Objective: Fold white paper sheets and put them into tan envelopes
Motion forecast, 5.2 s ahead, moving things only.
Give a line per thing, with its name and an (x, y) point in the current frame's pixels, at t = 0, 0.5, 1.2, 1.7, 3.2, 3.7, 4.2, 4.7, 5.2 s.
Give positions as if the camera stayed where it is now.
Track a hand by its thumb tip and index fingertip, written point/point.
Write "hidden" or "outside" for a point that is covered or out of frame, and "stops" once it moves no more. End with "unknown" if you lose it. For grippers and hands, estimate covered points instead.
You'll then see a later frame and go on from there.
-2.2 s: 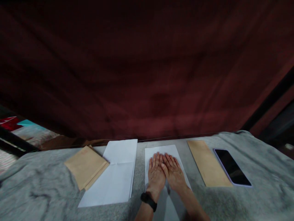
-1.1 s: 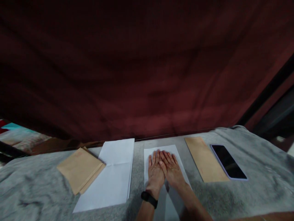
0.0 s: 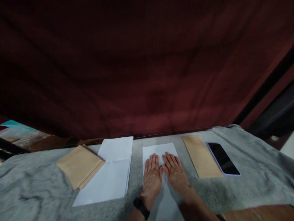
white paper sheet: (162, 172) (163, 174) (163, 173) (162, 171) (162, 171) (161, 171) (162, 163) (164, 167) (165, 170)
left hand: (159, 169)/(158, 157) (150, 168)/(147, 157) (163, 181)/(161, 167) (165, 185)/(165, 169) outside/(167, 194) (150, 188)/(153, 190) (148, 176)/(147, 166) (147, 177)/(145, 163) (147, 179)/(148, 166)
right hand: (164, 167)/(163, 157) (176, 164)/(176, 153) (174, 177)/(172, 164) (169, 186)/(167, 170) (187, 184)/(176, 173) (187, 181)/(177, 173) (184, 171)/(183, 177) (186, 173)/(183, 166) (187, 175)/(182, 168)

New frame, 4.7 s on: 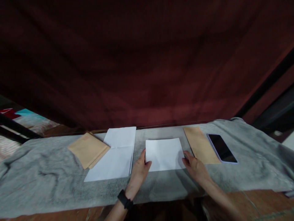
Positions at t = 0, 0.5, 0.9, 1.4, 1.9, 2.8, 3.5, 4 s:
left hand: (149, 162)/(147, 150) (148, 163)/(150, 152) (148, 163)/(150, 155) (167, 163)/(168, 151) (160, 161)/(155, 150) (165, 158)/(166, 147) (155, 155)/(151, 146) (163, 165)/(163, 152)
right hand: (185, 160)/(183, 154) (186, 162)/(181, 156) (185, 160)/(182, 156) (166, 159)/(165, 149) (171, 159)/(172, 148) (165, 155)/(165, 146) (173, 154)/(177, 144) (167, 165)/(167, 152)

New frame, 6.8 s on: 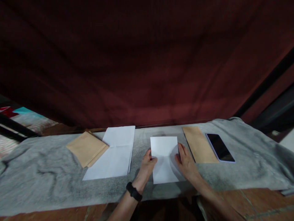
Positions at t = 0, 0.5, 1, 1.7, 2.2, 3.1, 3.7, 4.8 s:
left hand: (158, 160)/(157, 152) (159, 162)/(161, 151) (154, 152)/(155, 143) (168, 167)/(161, 153) (161, 164)/(160, 152) (157, 164)/(153, 152) (159, 162)/(156, 150) (162, 161)/(162, 149)
right hand: (178, 156)/(178, 143) (173, 159)/(173, 145) (179, 153)/(178, 155) (183, 154)/(181, 147) (165, 163)/(161, 152) (174, 159)/(177, 147) (167, 163)/(167, 151) (166, 159)/(164, 150)

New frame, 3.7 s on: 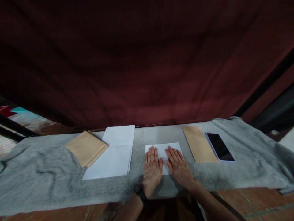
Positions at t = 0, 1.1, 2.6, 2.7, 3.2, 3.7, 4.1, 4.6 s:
white paper sheet: (164, 158) (164, 159) (164, 159) (164, 159) (163, 160) (167, 166) (167, 166) (162, 152)
left hand: (159, 161)/(156, 149) (162, 160)/(162, 149) (157, 159)/(151, 149) (156, 157)/(151, 148) (153, 152)/(153, 146) (153, 160)/(152, 158) (155, 161)/(153, 163) (152, 152)/(150, 154)
right hand: (167, 162)/(167, 150) (165, 159)/(164, 150) (171, 166)/(171, 152) (174, 164)/(174, 151) (177, 162)/(176, 151) (179, 158)/(177, 146) (180, 156)/(176, 145) (180, 160)/(172, 148)

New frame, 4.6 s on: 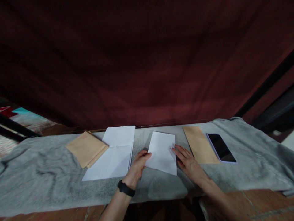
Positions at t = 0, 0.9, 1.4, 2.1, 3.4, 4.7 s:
left hand: (152, 153)/(150, 155) (156, 164)/(156, 159) (156, 161)/(157, 160) (156, 157)/(155, 162) (154, 156)/(153, 151) (160, 162)/(164, 152)
right hand: (181, 161)/(172, 149) (184, 164)/(173, 159) (180, 162)/(175, 159) (180, 157)/(178, 158) (179, 156)/(177, 150) (178, 156)/(176, 150)

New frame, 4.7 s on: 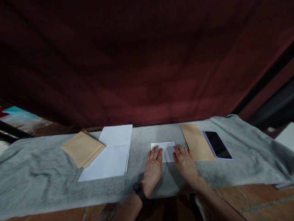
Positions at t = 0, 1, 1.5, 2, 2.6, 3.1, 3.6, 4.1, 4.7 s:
left hand: (158, 160)/(162, 151) (160, 160)/(158, 149) (162, 160)/(156, 148) (163, 159)/(162, 148) (174, 170)/(174, 155) (172, 169)/(172, 157) (167, 167)/(165, 153) (164, 164)/(162, 151) (164, 165)/(163, 151)
right hand: (175, 154)/(173, 148) (166, 159)/(167, 148) (172, 159)/(174, 147) (176, 158)/(176, 147) (180, 157)/(176, 147) (167, 159)/(165, 149) (172, 158)/(171, 147) (175, 158)/(174, 147) (180, 158)/(176, 148)

